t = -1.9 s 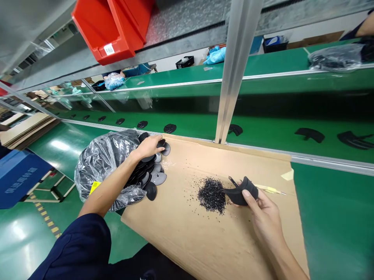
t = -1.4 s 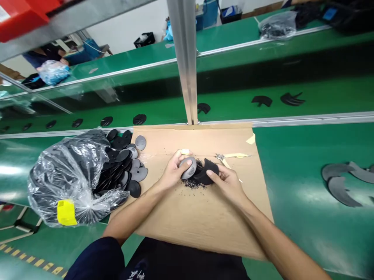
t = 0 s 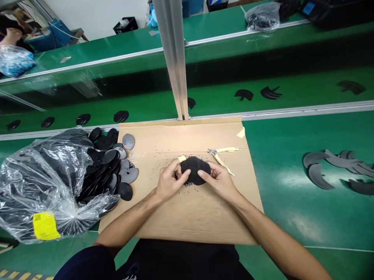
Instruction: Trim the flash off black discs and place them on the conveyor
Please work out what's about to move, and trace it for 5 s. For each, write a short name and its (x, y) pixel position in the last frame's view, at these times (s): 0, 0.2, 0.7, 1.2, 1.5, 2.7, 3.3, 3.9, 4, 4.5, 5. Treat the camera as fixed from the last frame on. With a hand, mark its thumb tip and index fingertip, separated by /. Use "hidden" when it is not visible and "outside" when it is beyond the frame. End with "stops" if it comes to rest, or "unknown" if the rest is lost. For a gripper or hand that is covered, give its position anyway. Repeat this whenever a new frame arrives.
black oval disc: (191, 169) (193, 171) (192, 172) (189, 179) (193, 180) (193, 182) (193, 183) (193, 180) (194, 180) (189, 177) (187, 174)
curved black plastic piece: (202, 171) (204, 172) (203, 171) (204, 180) (205, 182) (205, 185) (206, 184) (206, 182) (206, 183) (206, 181) (205, 177)
left hand: (189, 170)/(188, 157) (191, 171)/(190, 160) (193, 174)/(191, 159) (198, 180)/(201, 166) (199, 180)/(204, 168) (199, 182)/(200, 173) (200, 183)/(200, 175) (197, 182)/(202, 170) (198, 181)/(203, 168) (195, 179)/(200, 167) (193, 175)/(194, 163)
right hand: (197, 171)/(198, 171) (196, 171)/(198, 170) (197, 171)/(197, 171) (199, 175)/(196, 175) (198, 175)/(198, 178) (199, 177)/(197, 181) (199, 178)/(197, 182) (199, 177)/(196, 179) (200, 177)/(196, 179) (202, 178)/(199, 170) (199, 177)/(197, 172)

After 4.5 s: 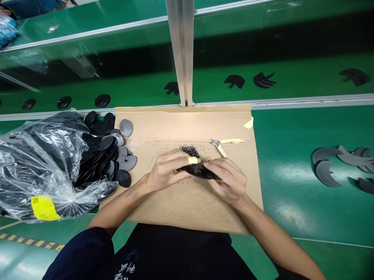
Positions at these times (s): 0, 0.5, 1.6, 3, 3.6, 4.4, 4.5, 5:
black oval disc: (191, 169) (188, 166) (187, 168) (162, 154) (165, 142) (159, 136) (160, 137) (167, 122)
curved black plastic piece: (207, 173) (207, 168) (215, 181) outside outside outside stops
curved black plastic piece: hidden hidden hidden hidden hidden (161, 100) (172, 118) (188, 129)
left hand: (196, 172)/(203, 159) (195, 167)/(197, 154) (188, 166)/(185, 155) (161, 153)/(162, 148) (165, 137)/(165, 141) (155, 132)/(165, 135) (155, 134)/(164, 134) (165, 121)/(163, 110)
right hand: (205, 171)/(202, 162) (202, 169)/(199, 164) (219, 181)/(207, 169) outside (170, 109)/(166, 112) (156, 82)/(157, 98) (176, 91)/(168, 106) (174, 131)/(178, 120)

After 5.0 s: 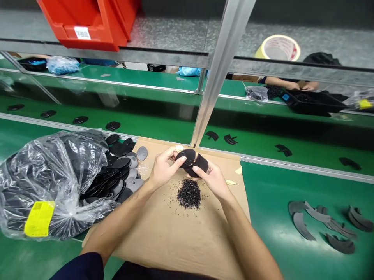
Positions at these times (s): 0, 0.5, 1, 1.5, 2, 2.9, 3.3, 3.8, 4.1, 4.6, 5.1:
black oval disc: (185, 158) (190, 163) (191, 164) (191, 165) (188, 174) (191, 174) (187, 172) (178, 177) (180, 184) (181, 186) (182, 188)
curved black plastic piece: (199, 166) (201, 165) (202, 166) (202, 166) (201, 175) (201, 174) (202, 173) hidden hidden hidden hidden
yellow-handled flush cutters: (230, 183) (230, 183) (230, 183) (230, 183) (230, 183) (230, 183) (230, 183) (214, 181) (203, 186) stops
left hand: (185, 157)/(183, 149) (190, 159)/(190, 153) (191, 160)/(191, 155) (195, 162)/(194, 158) (198, 175)/(200, 164) (196, 173)/(199, 167) (196, 172)/(200, 163) (185, 176)/(185, 173) (187, 185)/(187, 181) (187, 188)/(188, 183) (189, 190)/(188, 185)
right hand: (192, 166)/(190, 158) (193, 166)/(192, 161) (194, 163)/(194, 162) (197, 163)/(196, 165) (198, 171)/(194, 169) (197, 172)/(191, 170) (196, 172)/(194, 165) (215, 187)/(212, 177) (198, 187)/(196, 179) (196, 191)/(195, 181) (197, 191)/(196, 185)

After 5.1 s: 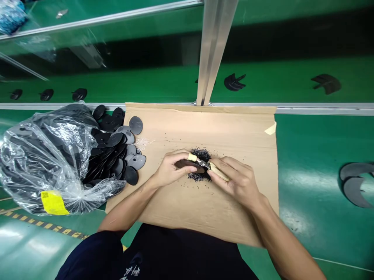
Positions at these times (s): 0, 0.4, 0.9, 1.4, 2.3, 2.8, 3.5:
black oval disc: (189, 166) (196, 166) (196, 169) (197, 168) (198, 170) (199, 172) (200, 174)
yellow-handled flush cutters: (215, 169) (218, 168) (222, 178) (237, 174) (221, 172) (219, 173) (226, 172)
left hand: (199, 168)/(198, 160) (201, 171)/(204, 160) (201, 170)/(199, 160) (201, 171)/(201, 161) (203, 175)/(202, 166) (203, 177)/(203, 168) (202, 176)/(206, 167)
right hand: (211, 168)/(209, 160) (214, 166)/(212, 156) (212, 172)/(209, 168) (219, 172)/(221, 160) (217, 168)/(211, 160) (217, 166)/(213, 163) (225, 166)/(218, 162)

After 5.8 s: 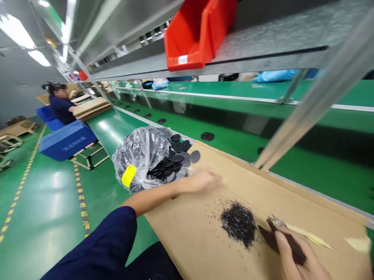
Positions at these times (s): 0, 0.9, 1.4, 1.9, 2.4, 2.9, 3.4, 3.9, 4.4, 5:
black oval disc: (195, 157) (262, 224) (269, 220) (268, 238) (268, 239) (269, 239) (270, 237) (267, 236) (267, 241) (268, 240)
curved black plastic piece: (288, 243) (279, 249) (286, 253) (280, 251) (285, 253) (286, 255) (287, 253) (286, 256) stops
left hand: (221, 184)/(215, 185) (266, 213)/(265, 212) (266, 221)/(263, 212) (267, 231)/(279, 231) (274, 239)/(284, 230) (274, 241)/(284, 238) (279, 248)/(279, 238) (279, 251)/(285, 240) (275, 252)/(286, 244) (274, 251)/(283, 243)
right hand: (283, 233)/(280, 230) (275, 242)/(269, 232) (280, 240)/(277, 238) (273, 240)/(266, 234) (277, 242)/(271, 240) (281, 244)/(271, 241) (282, 249)/(271, 240) (284, 252)/(270, 240) (281, 253)/(270, 240) (282, 252)/(274, 241)

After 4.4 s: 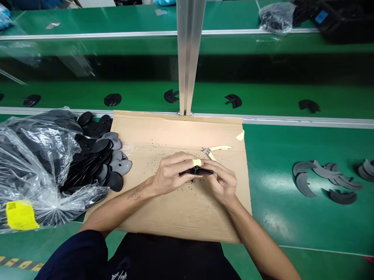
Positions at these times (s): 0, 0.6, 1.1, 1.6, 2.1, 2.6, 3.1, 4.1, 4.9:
black oval disc: (192, 171) (192, 170) (190, 166) (175, 162) (176, 169) (176, 170) (177, 170) (177, 171) (181, 170)
yellow-handled flush cutters: (213, 152) (213, 152) (213, 152) (211, 154) (199, 170) (199, 171) (201, 171) (199, 176) (204, 171)
left hand: (201, 172)/(205, 163) (200, 172)/(203, 163) (197, 168)/(202, 159) (182, 164)/(182, 157) (183, 171)/(184, 164) (183, 173)/(185, 165) (185, 173)/(184, 166) (185, 173)/(184, 167) (181, 168)/(187, 163)
right hand: (204, 170)/(197, 165) (205, 169)/(198, 166) (206, 167)/(203, 157) (211, 158)/(209, 148) (194, 172)/(190, 161) (194, 172)/(190, 162) (195, 171)/(190, 163) (193, 172)/(191, 167) (200, 167)/(195, 160)

